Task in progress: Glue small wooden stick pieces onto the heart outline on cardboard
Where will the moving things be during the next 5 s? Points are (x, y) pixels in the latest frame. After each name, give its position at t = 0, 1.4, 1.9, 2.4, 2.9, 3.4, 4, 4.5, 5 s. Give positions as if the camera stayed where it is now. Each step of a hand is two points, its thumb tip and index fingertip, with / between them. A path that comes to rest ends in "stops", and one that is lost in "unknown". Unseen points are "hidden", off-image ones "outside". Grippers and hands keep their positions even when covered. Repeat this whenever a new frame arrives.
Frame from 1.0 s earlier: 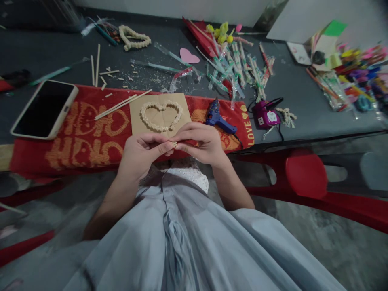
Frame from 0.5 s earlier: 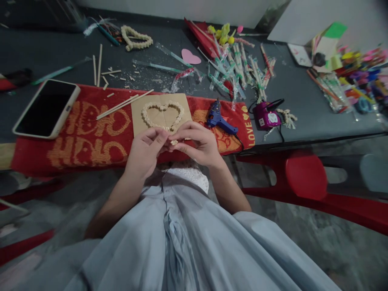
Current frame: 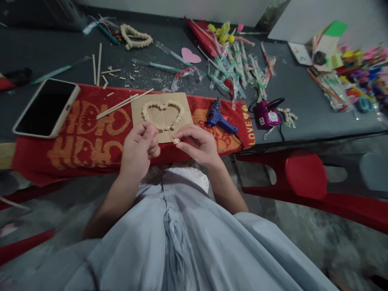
small wooden stick piece: (176, 141) (178, 133) (181, 131) (167, 128) stops
right hand: (175, 146)/(172, 140) (179, 133)/(176, 132) (182, 133)/(178, 132) (170, 128)/(167, 127) (170, 129)/(168, 129) (171, 130)/(168, 132) (169, 130)/(168, 131) stops

